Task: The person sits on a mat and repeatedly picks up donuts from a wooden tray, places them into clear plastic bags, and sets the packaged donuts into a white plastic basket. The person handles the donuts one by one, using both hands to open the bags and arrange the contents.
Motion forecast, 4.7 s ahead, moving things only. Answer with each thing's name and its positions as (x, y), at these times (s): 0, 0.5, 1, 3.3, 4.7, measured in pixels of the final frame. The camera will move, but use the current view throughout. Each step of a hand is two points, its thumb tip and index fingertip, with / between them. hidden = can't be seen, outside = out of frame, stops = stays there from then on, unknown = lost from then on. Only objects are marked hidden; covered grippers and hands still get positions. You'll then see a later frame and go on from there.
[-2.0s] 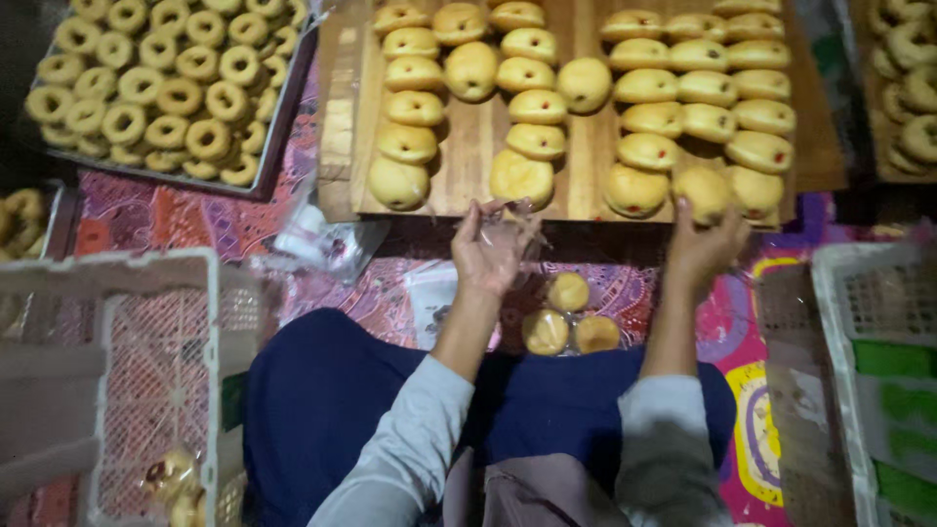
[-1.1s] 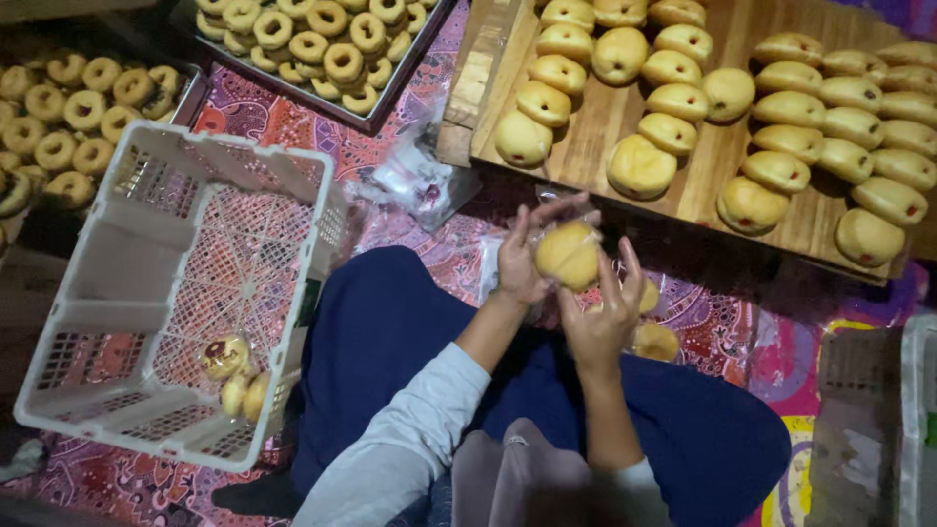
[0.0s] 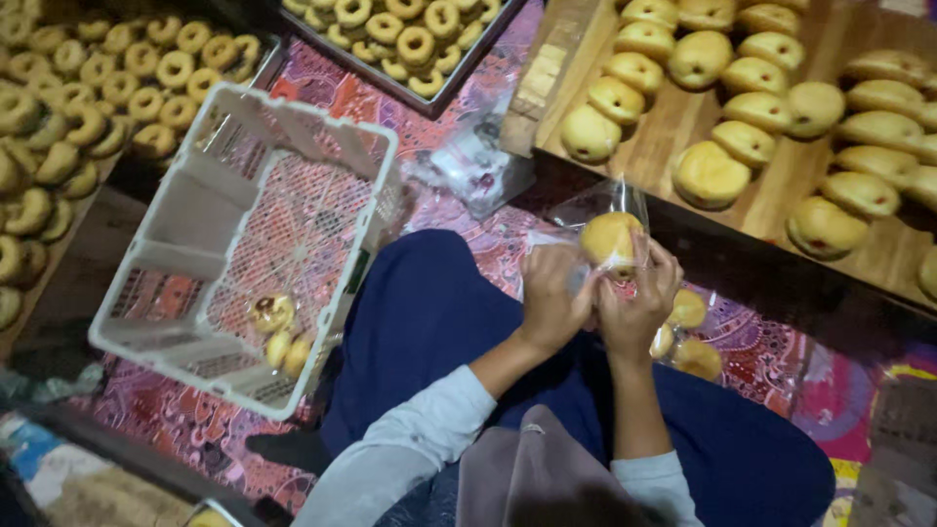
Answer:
round filled donut: (612, 242) (502, 295) (440, 354) (698, 308) (291, 294)
clear plastic bag: (603, 227) (502, 295) (438, 345) (695, 310) (291, 294)
bagged donut: (685, 309) (685, 309) (685, 309) hidden (324, 313)
left hand: (602, 287)/(578, 249) (490, 306)/(500, 294) (426, 314)/(434, 307) (622, 308)/(616, 298) (286, 319)/(285, 297)
right hand: (605, 268)/(635, 226) (517, 307)/(518, 284) (442, 326)/(432, 309) (702, 293)/(698, 299) (315, 302)/(301, 293)

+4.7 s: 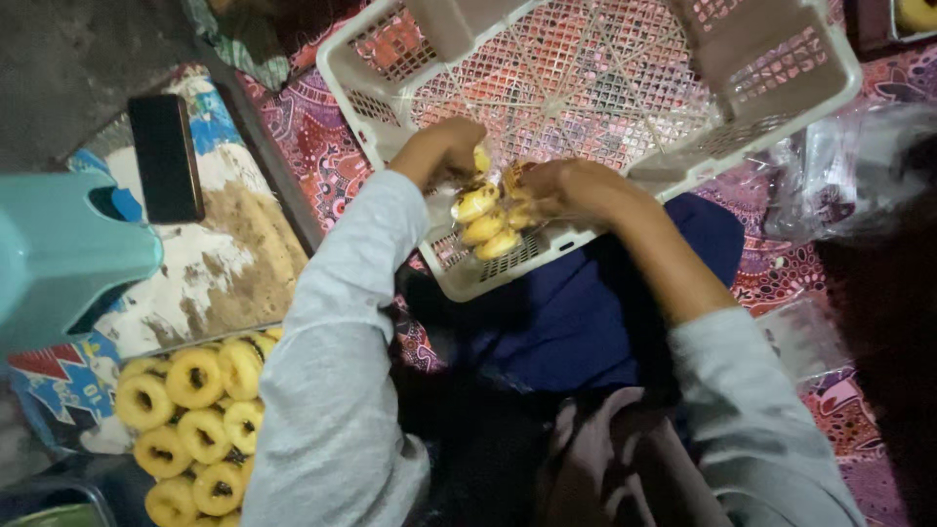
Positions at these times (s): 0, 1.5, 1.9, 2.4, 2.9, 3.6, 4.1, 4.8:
bagged donut: hidden (828, 468) (867, 445) (876, 437) (862, 426) (729, 298) (534, 133) (506, 194)
bagged donut: hidden (857, 515) outside outside (898, 431) (760, 291) (529, 104) (489, 171)
bagged donut with jam spot: (477, 158) (444, 209) stops
left hand: (468, 177)/(477, 146) (814, 462)/(818, 410) (863, 435)/(849, 416) (854, 392)/(854, 387) (859, 416)/(869, 388) (728, 301)/(727, 253) (459, 87)/(458, 58) (524, 138)/(519, 133)
right hand: (542, 214)/(528, 186) (858, 510)/(849, 502) outside/(914, 520) outside outside (894, 335)/(908, 319) (535, 166)/(543, 105) (552, 165)/(558, 179)

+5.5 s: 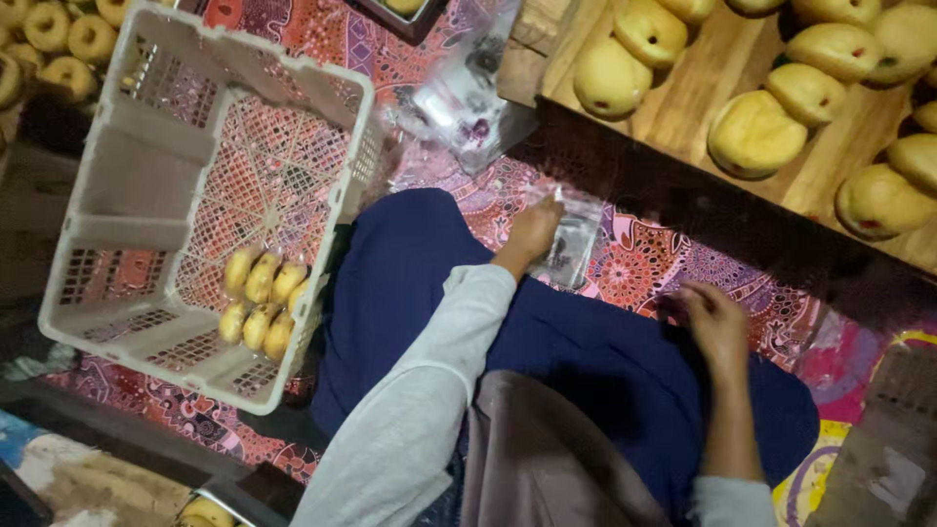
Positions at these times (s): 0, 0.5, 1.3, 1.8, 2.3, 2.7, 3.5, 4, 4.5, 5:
round filled donut: hidden outside outside outside outside outside (527, 175) (525, 176) (394, 325) (392, 326)
clear plastic bag: (567, 234) (586, 263) (653, 203) (633, 194) (476, 178) (501, 147) (515, 156) (532, 186) (403, 305) (402, 312)
left hand: (553, 218)/(556, 212) (561, 221)/(557, 186) (621, 180)/(619, 154) (593, 160)/(603, 156) (451, 151)/(465, 141) (474, 135)/(483, 128) (494, 155)/(520, 129) (552, 246)/(556, 224) (396, 272)/(407, 270) (389, 289)/(395, 279)
right hand: (684, 293)/(685, 283) (599, 246)/(601, 226) (840, 210)/(875, 223) (822, 211)/(901, 215) (576, 192)/(572, 166) outside/(773, 7) (523, 199)/(567, 151) (537, 202)/(559, 158) (444, 295)/(447, 285) (460, 259)/(457, 222)

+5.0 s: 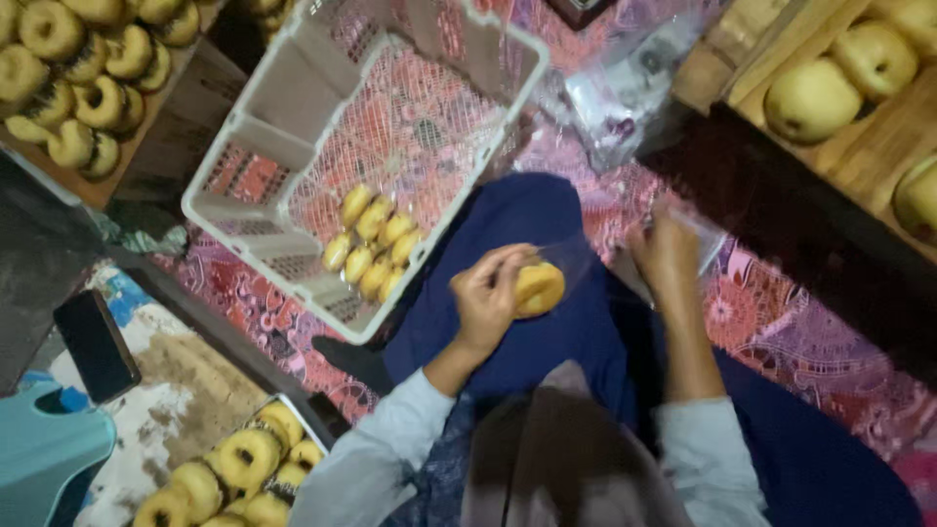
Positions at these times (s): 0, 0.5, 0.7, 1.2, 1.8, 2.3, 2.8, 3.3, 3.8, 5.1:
round filled donut: (536, 288) (544, 292) (543, 251) (670, 294) (768, 359) stops
clear plastic bag: (545, 278) (545, 286) (542, 252) (670, 294) (768, 359) stops
round filled donut: outside outside outside outside outside outside outside outside (726, 135) (529, 316)
clear plastic bag: hidden hidden hidden hidden (656, 264) (692, 232) (720, 154) (656, 78) (704, 145) (539, 304)
left hand: (518, 257)/(526, 249) (507, 255)/(523, 260) (491, 250)/(495, 256) (648, 270)/(649, 258) (644, 262)/(655, 249) (681, 203)/(683, 180) (694, 121)/(687, 104) (615, 68)/(647, 57) (717, 185)/(685, 139) (516, 263)/(525, 260)
right hand: (588, 246)/(595, 209) (579, 266)/(554, 259) (581, 247)/(569, 254) (688, 279)/(689, 273) (716, 258)/(728, 250) (734, 247)/(743, 228) (890, 95)/(883, 89) outside (706, 166)/(771, 125) (601, 249)/(608, 225)

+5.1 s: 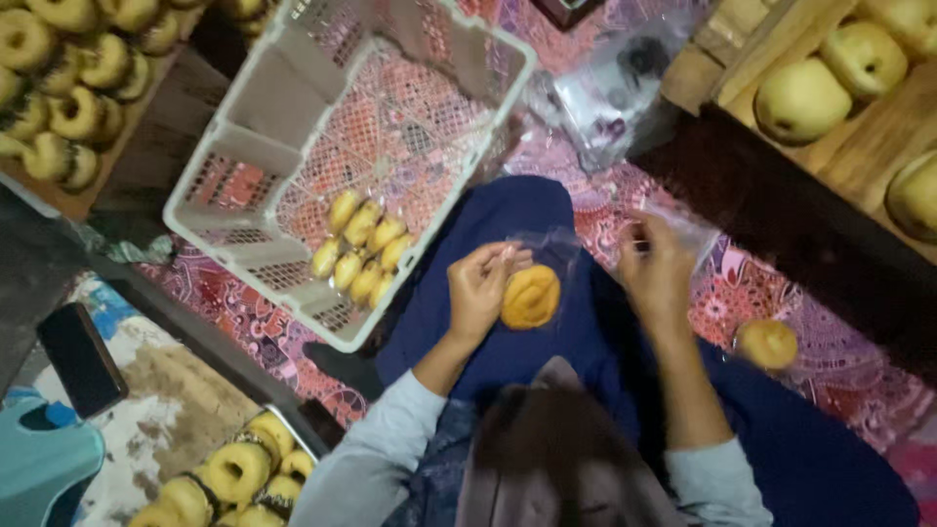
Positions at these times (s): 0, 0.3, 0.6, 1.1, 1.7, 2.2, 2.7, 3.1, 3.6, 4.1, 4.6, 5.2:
round filled donut: (767, 344) (767, 344) (767, 344) (767, 344) (746, 321) (731, 306) (482, 142) (184, 154) (249, 204) (287, 209) (284, 193) (263, 220)
clear plastic bag: (767, 344) (767, 344) (767, 344) (767, 344) (746, 321) (731, 306) (482, 142) (184, 154) (249, 204) (287, 209) (284, 193) (263, 220)
round filled donut: (530, 296) (555, 291) (581, 271) (554, 247) (737, 302) (725, 290) (517, 153) (228, 181) (278, 237) stops
clear plastic bag: (539, 281) (551, 285) (579, 265) (547, 244) (729, 298) (724, 290) (523, 151) (232, 180) (278, 237) stops
left hand: (515, 240)/(524, 236) (534, 258)/(541, 252) (552, 273)/(554, 260) (512, 244)/(515, 250) (685, 253)/(682, 229) (736, 277)/(724, 275) (504, 195)/(482, 159) (172, 191)/(177, 168) (224, 148)/(196, 129) (330, 209)/(316, 191) (315, 210)/(317, 185) (547, 118)/(539, 47)
right hand: (605, 223)/(612, 196) (587, 240)/(590, 217) (574, 302)/(576, 262) (600, 242)/(591, 252) (757, 281)/(754, 275) (751, 287)/(741, 293) (501, 176)/(499, 125) (209, 189)/(184, 130) (252, 169)/(270, 175) (510, 150)/(505, 142) (636, 145)/(641, 135) (626, 137)/(623, 127)

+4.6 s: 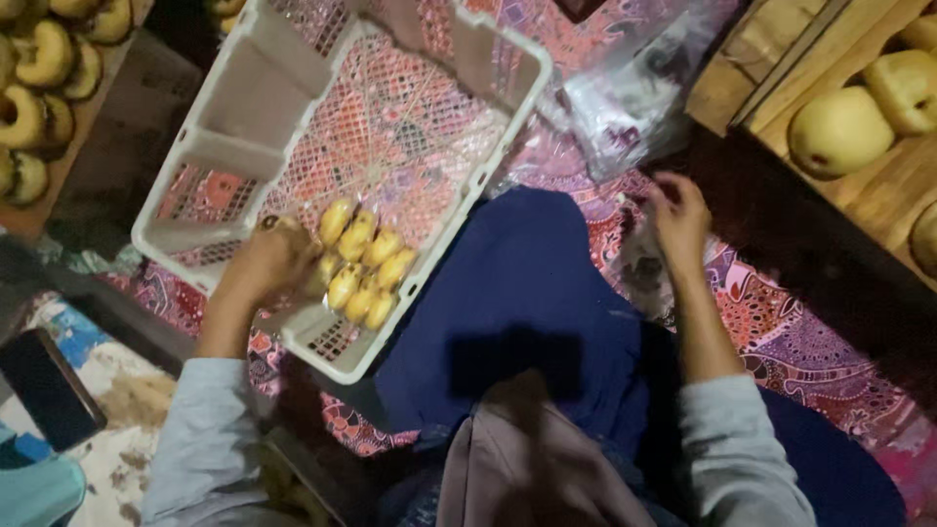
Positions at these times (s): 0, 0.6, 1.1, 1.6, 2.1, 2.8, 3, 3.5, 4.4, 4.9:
round filled donut: (278, 231) (249, 259) stops
clear plastic bag: (278, 231) (249, 259) stops
stack of clear plastic bags: (627, 110) (617, 107) (639, 277) (644, 270) (643, 277) (661, 260) (661, 260) (661, 260) hidden hidden
clear plastic bag: hidden hidden hidden hidden hidden (668, 272) (695, 279) (808, 247) (747, 199) (659, 205)
round filled donut: hidden hidden hidden hidden hidden hidden outside outside (853, 342) (663, 258)
left hand: (316, 253)/(317, 224) (578, 167)/(573, 93) (623, 251)/(626, 235) (654, 271)/(647, 254) (639, 241)/(646, 222) (665, 263)/(668, 225) (680, 253)/(688, 238) (784, 210)/(778, 207) (753, 201)/(787, 179) (696, 275)/(697, 239)
right hand: (655, 183)/(660, 172) (647, 176)/(643, 164) (653, 289)/(658, 295) (656, 291)/(659, 286) (652, 286)/(659, 296) (677, 272)/(679, 263) (720, 301)/(732, 285) outside (760, 285)/(846, 269) (578, 279)/(585, 237)

